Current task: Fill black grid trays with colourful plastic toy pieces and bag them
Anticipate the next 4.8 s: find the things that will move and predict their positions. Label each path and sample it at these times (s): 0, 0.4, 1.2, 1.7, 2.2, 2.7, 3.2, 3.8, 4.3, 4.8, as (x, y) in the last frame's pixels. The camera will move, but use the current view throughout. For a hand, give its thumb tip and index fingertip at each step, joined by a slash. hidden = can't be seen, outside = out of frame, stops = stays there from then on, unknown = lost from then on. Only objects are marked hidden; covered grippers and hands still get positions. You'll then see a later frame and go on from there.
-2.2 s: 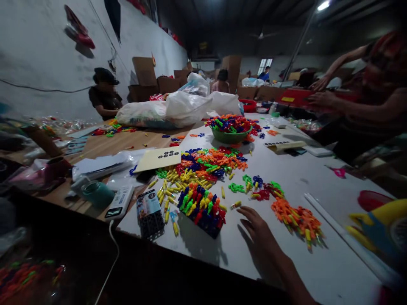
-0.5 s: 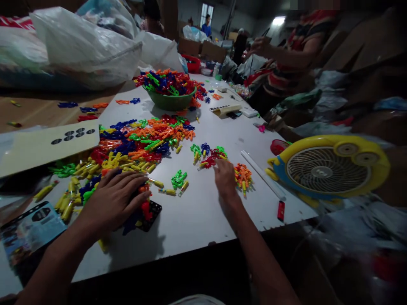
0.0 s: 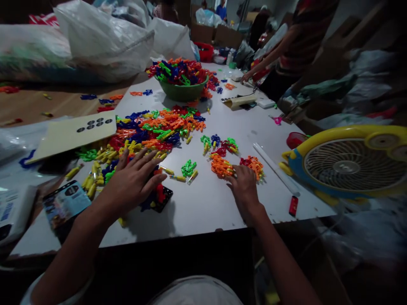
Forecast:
bunch of orange toy pieces: hidden hidden (194, 183) (194, 183) (186, 182) (176, 176) hidden hidden hidden hidden
bunch of orange toy pieces: (221, 167) (215, 168) (215, 168) (215, 168) (215, 168) (215, 168) (215, 168) (206, 177) (167, 196) hidden
left hand: (165, 177)/(165, 162) (168, 179)/(169, 169) (166, 176)/(170, 168) (170, 179)/(170, 168) (167, 177)/(170, 169) (165, 177)/(169, 165) (169, 179)/(171, 174) (169, 175)/(172, 175) (173, 177)/(172, 174) (172, 177)/(171, 171)
right hand: (228, 175)/(230, 167) (235, 172)/(232, 172) (166, 198)/(163, 195) (157, 196)/(156, 194) (196, 194)/(200, 193) (172, 189)/(179, 185) (168, 188)/(167, 185) (195, 186)/(199, 188) (159, 203)/(158, 197) (231, 168)/(230, 168)

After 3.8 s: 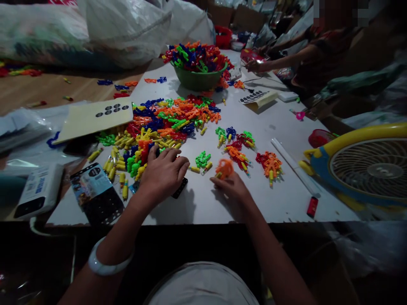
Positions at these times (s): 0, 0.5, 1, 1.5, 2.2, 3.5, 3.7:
bunch of orange toy pieces: (224, 169) (183, 185) hidden hidden hidden hidden hidden
bunch of orange toy pieces: (237, 155) (237, 155) (237, 157) (204, 168) (188, 172) hidden hidden
bunch of red toy pieces: hidden hidden hidden (238, 160) (238, 160) (194, 166) (185, 168)
left hand: (187, 163)/(188, 164) (192, 166)/(189, 163) (190, 166)/(187, 160) (189, 164)/(188, 158) (192, 167)/(189, 155) (187, 167)/(189, 156) (187, 165)/(190, 152)
right hand: (210, 178)/(214, 180) (173, 191)/(172, 185) (247, 161)/(246, 162) (188, 179)/(189, 179) (180, 179)/(177, 178) (186, 178)/(185, 173) (183, 176)/(182, 174)

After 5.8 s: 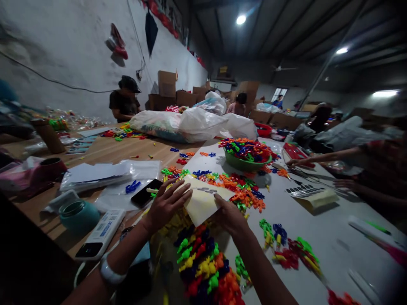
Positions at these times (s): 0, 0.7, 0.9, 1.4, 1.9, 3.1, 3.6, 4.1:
black grid tray filled with colourful toys: (207, 267) (207, 267) (207, 267) (207, 267) (207, 267) (207, 267) (189, 280) (163, 287)
yellow sticker sheet: (205, 199) (161, 216) (161, 225) (153, 231) (150, 236) hidden (147, 227) (147, 227)
round black sticker: hidden (189, 208) (191, 220) (188, 213) (187, 214) (225, 214) (238, 252) (222, 266)
left hand: (179, 197)/(191, 190) (165, 221)/(168, 217) (168, 236)/(171, 230) (169, 250)/(171, 240) (171, 257)/(167, 240) unknown
right hand: (216, 194)/(214, 200) (204, 220)/(205, 221) (197, 227)/(192, 222) (193, 231)/(190, 227) (191, 232)/(188, 232) (232, 217)/(230, 215) (244, 254)/(240, 254) (225, 276)/(219, 270)

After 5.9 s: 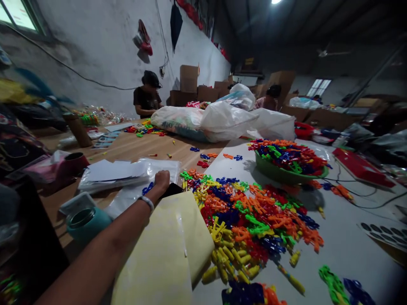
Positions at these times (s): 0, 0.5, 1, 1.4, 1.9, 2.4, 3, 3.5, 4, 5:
clear plastic bag: (159, 172) (164, 168) (209, 195) (230, 243) outside outside outside outside (274, 212) hidden
left hand: (173, 175)/(169, 173) (167, 141)/(166, 141) (208, 123)/(206, 129) (204, 170)/(200, 165) outside/(262, 301) outside outside (246, 284)/(230, 291) (252, 236)/(231, 231) unknown

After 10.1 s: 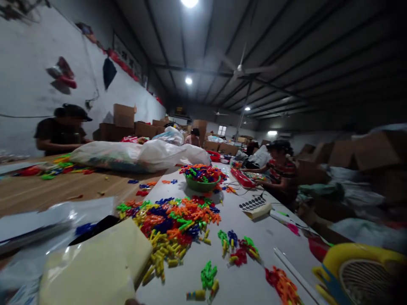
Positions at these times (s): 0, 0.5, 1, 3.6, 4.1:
yellow sticker sheet: (95, 267) (114, 261) (123, 256) (152, 222) (152, 222)
small heap of green, blue and red toy pieces: (238, 248) (238, 248) (238, 248) (233, 248) (248, 267)
empty black grid tray: hidden outside outside (148, 270) (151, 281)

